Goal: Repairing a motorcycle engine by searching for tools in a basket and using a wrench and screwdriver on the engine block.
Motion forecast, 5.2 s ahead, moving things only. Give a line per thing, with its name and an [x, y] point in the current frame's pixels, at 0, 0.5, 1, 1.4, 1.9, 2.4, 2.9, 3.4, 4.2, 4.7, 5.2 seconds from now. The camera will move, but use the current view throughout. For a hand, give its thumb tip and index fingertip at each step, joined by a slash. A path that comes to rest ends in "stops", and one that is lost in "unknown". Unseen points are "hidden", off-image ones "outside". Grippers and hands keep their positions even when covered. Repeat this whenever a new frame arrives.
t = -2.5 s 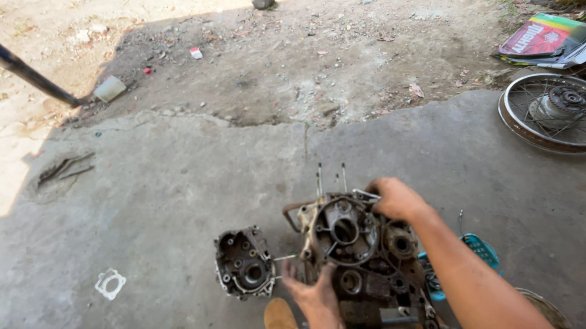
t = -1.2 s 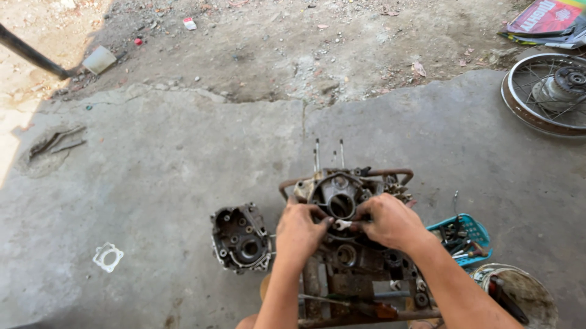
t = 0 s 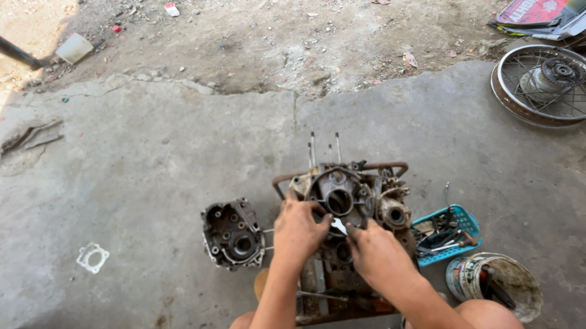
silver open-end wrench: [343, 229] [352, 234] [349, 234] [350, 236] [357, 237] [356, 242] [351, 243] [351, 239] [348, 243] stops
right hand: [352, 243]/[350, 238] [363, 244]/[360, 238] [357, 247]/[356, 238] [360, 253]/[355, 242] [372, 252]/[366, 241] [368, 260]/[366, 249] [360, 264]/[357, 252] [361, 257]/[358, 246] [357, 259]/[355, 249] [355, 256]/[352, 246] [356, 257]/[350, 243]

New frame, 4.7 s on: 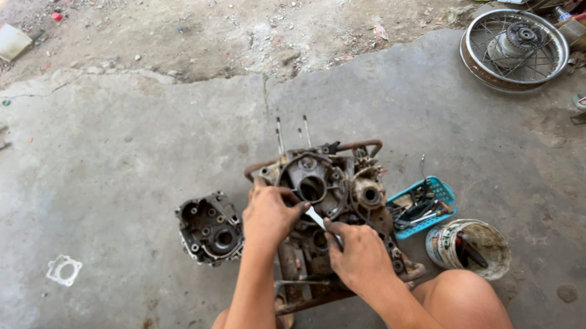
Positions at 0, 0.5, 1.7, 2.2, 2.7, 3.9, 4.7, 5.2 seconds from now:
silver open-end wrench: [321, 223] [323, 227] [441, 226] [459, 231] [456, 224] [415, 207] stops
red-handled tool: [460, 245] [460, 245] [460, 245] [460, 245] [460, 245] [460, 245] [460, 245] [479, 253]
left hand: [305, 207]/[296, 204] [308, 205]/[293, 204] [441, 221]/[446, 216] [466, 240]/[463, 242] [455, 238]/[451, 228] [422, 223]/[426, 218] [434, 245]/[433, 238] [422, 247]/[425, 240]
right hand: [332, 239]/[328, 229] [333, 240]/[326, 227] [455, 247]/[448, 234] [463, 260]/[459, 246] [453, 251]/[451, 239] [421, 231]/[416, 224] [433, 271]/[428, 268] [430, 271]/[445, 260]

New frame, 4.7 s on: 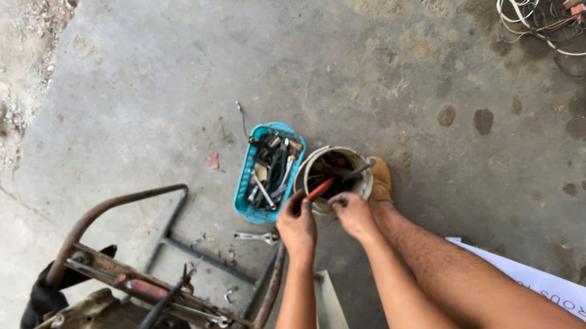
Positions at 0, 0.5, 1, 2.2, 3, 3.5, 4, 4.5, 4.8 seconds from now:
red-handled tool: [320, 190] [345, 183] [348, 180] [332, 187] stops
left hand: [308, 203]/[304, 193] [301, 211]/[302, 196] [305, 200]/[303, 186] [313, 200]/[312, 186] [313, 195]/[311, 179] [318, 189]/[313, 174] [311, 190]/[311, 178] [309, 187]/[310, 177] [304, 189]/[307, 178]
right hand: [334, 206]/[329, 205] [332, 208]/[338, 182] [334, 202]/[337, 182] [321, 212]/[326, 211] [321, 205]/[326, 204] [317, 201]/[326, 204] [314, 203]/[328, 198] [313, 198]/[318, 204] [321, 192]/[317, 199]

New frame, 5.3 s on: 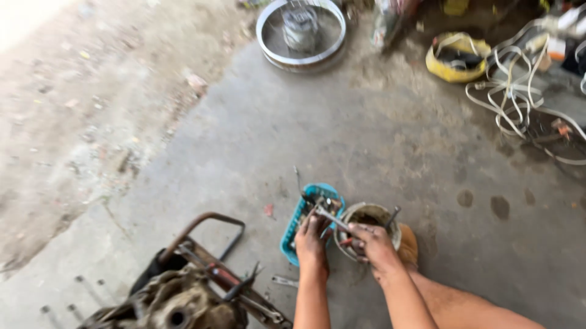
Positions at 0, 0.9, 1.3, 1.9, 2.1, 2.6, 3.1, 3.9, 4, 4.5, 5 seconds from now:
L-shaped socket wrench: [337, 221] [186, 323] outside outside outside [208, 295] [176, 313] outside outside outside outside
left hand: [313, 220]/[318, 209] outside outside outside outside outside outside outside outside outside outside
right hand: [353, 228]/[344, 231] [214, 328]/[210, 315] outside outside outside [209, 286]/[203, 292] [175, 311]/[167, 310] outside outside outside outside

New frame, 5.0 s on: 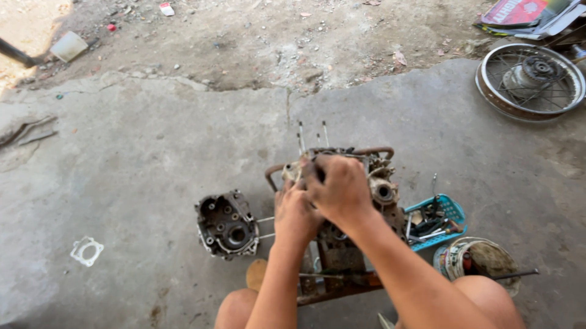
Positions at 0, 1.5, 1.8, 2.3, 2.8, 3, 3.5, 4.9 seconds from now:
L-shaped socket wrench: [320, 172] [315, 172] [318, 174] [310, 172] [358, 171] [419, 164] [503, 263] [509, 234]
small metal engine part: hidden hidden hidden hidden hidden hidden [478, 218] [494, 210]
left hand: [329, 204]/[322, 196] [329, 205]/[326, 194] [313, 207]/[311, 199] [310, 205]/[309, 198] [373, 201]/[372, 192] [410, 202]/[409, 194] [490, 229]/[483, 235] [502, 223]/[495, 230]
right hand: [303, 166]/[320, 181] [298, 163]/[307, 183] [301, 163]/[308, 183] [293, 167]/[309, 186] [343, 154]/[348, 175] [407, 144]/[406, 169] [523, 246]/[522, 246] [506, 222]/[508, 215]

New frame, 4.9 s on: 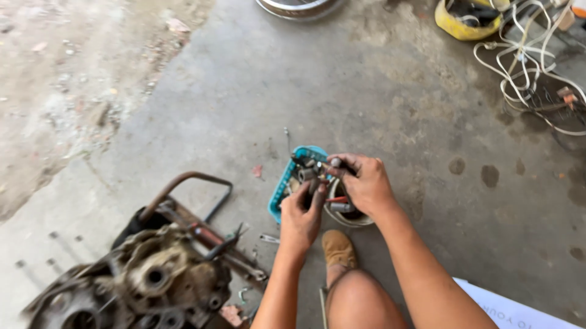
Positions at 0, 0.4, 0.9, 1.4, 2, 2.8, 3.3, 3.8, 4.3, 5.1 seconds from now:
silver open-end wrench: [289, 204] [289, 204] [289, 204] [289, 204] [289, 204] [289, 204] [289, 204] [289, 204] [298, 209] [264, 172]
L-shaped socket wrench: [341, 183] [271, 227] [310, 212] [375, 199] [378, 211] hidden hidden hidden hidden hidden
small metal engine part: [309, 178] [233, 211] [260, 212] [312, 205] [322, 198] [318, 205] [279, 211] [264, 213] [253, 195] [239, 196]
left hand: [321, 190]/[324, 196] [235, 224]/[246, 234] [260, 222]/[266, 222] [326, 214]/[326, 203] [334, 198]/[334, 199] [331, 202]/[330, 208] [290, 206]/[292, 212] [277, 204]/[273, 214] [262, 183]/[262, 195] [249, 181]/[250, 195]
right hand: [332, 172]/[330, 163] [247, 215]/[243, 206] [295, 192]/[295, 180] [372, 184]/[371, 179] [383, 223]/[379, 217] [370, 216]/[367, 213] [330, 224]/[327, 221] [287, 225]/[286, 219] [291, 223]/[287, 226] [271, 191]/[273, 182]

